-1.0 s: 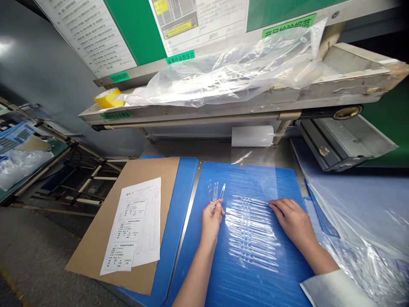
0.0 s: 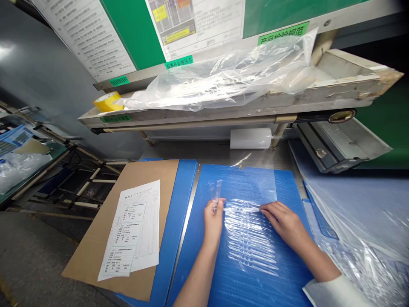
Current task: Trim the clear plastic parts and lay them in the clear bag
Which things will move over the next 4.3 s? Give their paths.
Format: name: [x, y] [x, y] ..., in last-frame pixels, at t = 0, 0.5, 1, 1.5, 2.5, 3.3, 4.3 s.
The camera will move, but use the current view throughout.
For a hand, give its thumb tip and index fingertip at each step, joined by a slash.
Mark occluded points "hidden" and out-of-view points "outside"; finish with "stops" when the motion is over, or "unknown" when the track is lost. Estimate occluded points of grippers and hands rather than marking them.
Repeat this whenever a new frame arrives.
bunch of clear plastic parts: [217, 195] [217, 198] [229, 206] [224, 199] [220, 191] [235, 207] [222, 190]
left hand: [223, 199]/[226, 201] [223, 201]/[222, 208] [238, 212]/[236, 218] [231, 204]/[233, 211] [222, 195]/[224, 203] [241, 209]/[242, 218] [222, 194]/[227, 201]
right hand: [263, 210]/[260, 212] [271, 205]/[268, 205] [263, 207]/[257, 200] [259, 210]/[257, 214] [267, 200]/[265, 202] [260, 200]/[256, 203] [271, 196]/[268, 198]

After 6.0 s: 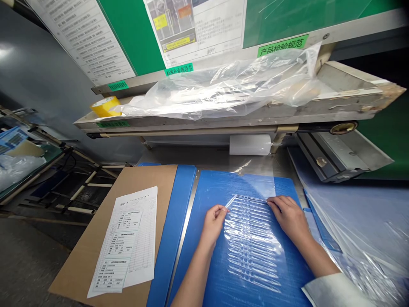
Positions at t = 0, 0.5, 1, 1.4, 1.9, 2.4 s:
bunch of clear plastic parts: [229, 204] [238, 209] hidden hidden hidden hidden
left hand: [227, 205]/[229, 213] [236, 214]/[240, 217] [236, 205]/[236, 193] [233, 208]/[235, 203] [238, 209]/[240, 204] [252, 212]/[250, 198]
right hand: [269, 203]/[267, 203] [266, 205]/[260, 197] [268, 202]/[265, 202] [270, 200]/[268, 202] [269, 199]/[267, 201] [259, 224]/[252, 221]

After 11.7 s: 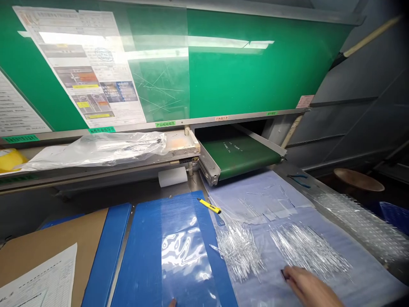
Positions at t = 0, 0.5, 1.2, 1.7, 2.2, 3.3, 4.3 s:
small red and black trimming tool: hidden [288, 278] [287, 235] [273, 219] [278, 217] [252, 207] [247, 207]

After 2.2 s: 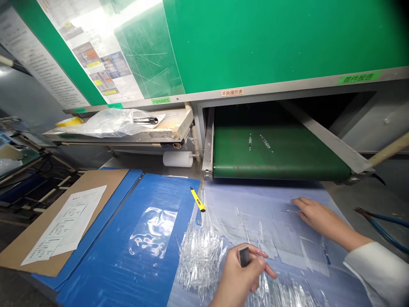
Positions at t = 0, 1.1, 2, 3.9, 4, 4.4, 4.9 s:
small red and black trimming tool: [245, 257] [242, 222] [237, 218] [237, 223] [238, 223] [255, 251] [255, 232]
clear plastic part: [323, 243] [323, 243] [323, 243] [324, 230] [318, 235] [278, 270] [279, 260]
left hand: [266, 255]/[263, 257] [238, 228]/[239, 219] [233, 223]/[236, 219] [244, 230]/[244, 229] [248, 230]/[248, 230] [269, 245]/[272, 258] [270, 233]/[267, 231]
right hand: [302, 209]/[292, 205] [329, 231]/[328, 233] [352, 246]/[336, 239] [333, 238]/[326, 241] unknown

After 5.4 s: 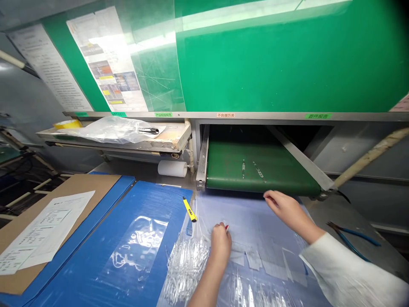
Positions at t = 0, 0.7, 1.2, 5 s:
small red and black trimming tool: [226, 228] [227, 232] [227, 235] [217, 289]
clear plastic part: [243, 168] [234, 175] [224, 225] hidden
left hand: [225, 234]/[229, 231] [225, 240]/[226, 231] [221, 238]/[225, 235] [188, 284]/[196, 278]
right hand: [268, 199]/[264, 202] [237, 186]/[236, 190] [225, 224]/[226, 222] [210, 293]/[206, 280]

